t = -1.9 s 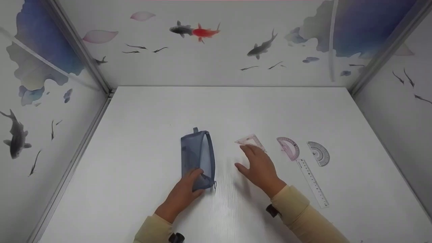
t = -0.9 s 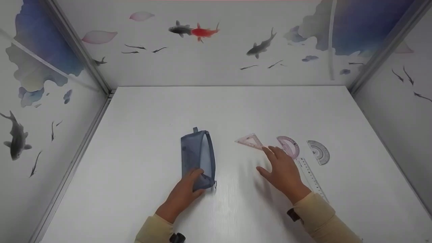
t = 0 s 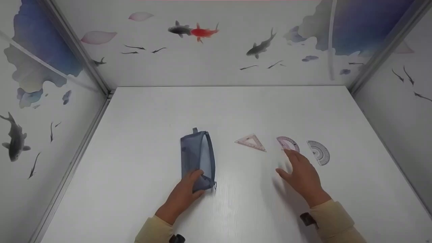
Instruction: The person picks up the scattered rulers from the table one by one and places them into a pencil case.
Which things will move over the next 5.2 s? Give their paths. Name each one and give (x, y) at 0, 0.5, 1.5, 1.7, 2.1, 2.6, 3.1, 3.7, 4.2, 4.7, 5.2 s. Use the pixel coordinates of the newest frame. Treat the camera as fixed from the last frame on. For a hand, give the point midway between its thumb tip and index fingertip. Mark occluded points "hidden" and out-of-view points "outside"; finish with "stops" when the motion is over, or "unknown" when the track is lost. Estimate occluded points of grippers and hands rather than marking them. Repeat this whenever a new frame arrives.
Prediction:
right hand: (284, 160) (295, 158) (308, 158) (310, 160) (316, 166) (319, 171) (318, 175) (317, 179) stops

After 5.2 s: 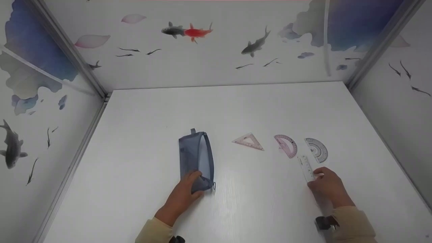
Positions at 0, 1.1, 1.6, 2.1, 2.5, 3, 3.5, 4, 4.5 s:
clear straight ruler: (310, 178) (310, 180) (308, 176) (296, 173) (287, 168) (277, 165) (269, 163) (257, 161) (247, 159)
right hand: (314, 178) (313, 178) (308, 172) (297, 167) (289, 163) (279, 160) (270, 158) (260, 156) (251, 156)

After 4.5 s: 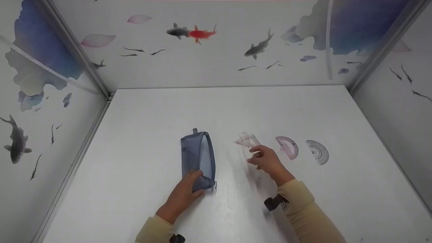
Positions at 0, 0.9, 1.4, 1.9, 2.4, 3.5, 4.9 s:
clear straight ruler: (251, 155) (234, 155) (225, 155) (219, 156) (216, 157) (208, 158) hidden
right hand: (252, 156) (235, 156) (227, 156) (221, 156) (218, 157) (212, 155) (230, 155)

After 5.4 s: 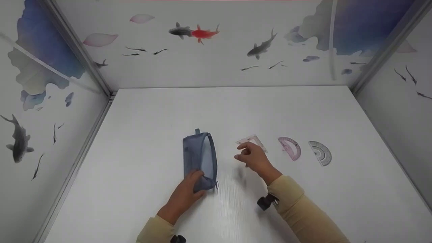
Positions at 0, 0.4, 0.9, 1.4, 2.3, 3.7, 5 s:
right hand: (240, 154) (246, 154) (254, 155) (262, 156) (272, 153) (293, 147) (311, 149)

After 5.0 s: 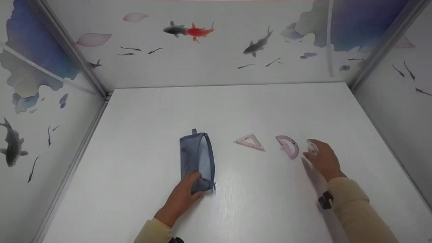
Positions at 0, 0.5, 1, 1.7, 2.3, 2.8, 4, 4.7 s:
right hand: (309, 148) (316, 148) (322, 146) (326, 146) (323, 146) (323, 147) (322, 148) (325, 149)

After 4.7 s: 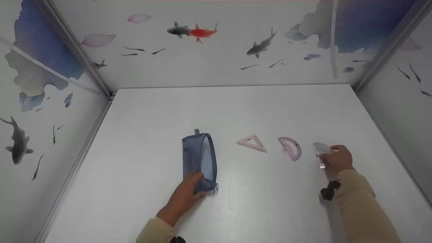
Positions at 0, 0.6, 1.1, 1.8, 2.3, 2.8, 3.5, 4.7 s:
clear gray protractor: (321, 153) (323, 154) (324, 154) (319, 150) (312, 150) (302, 148) (282, 148) (250, 149)
right hand: (328, 151) (330, 152) (329, 151) (324, 147) (316, 146) (307, 146) (287, 146) (255, 147)

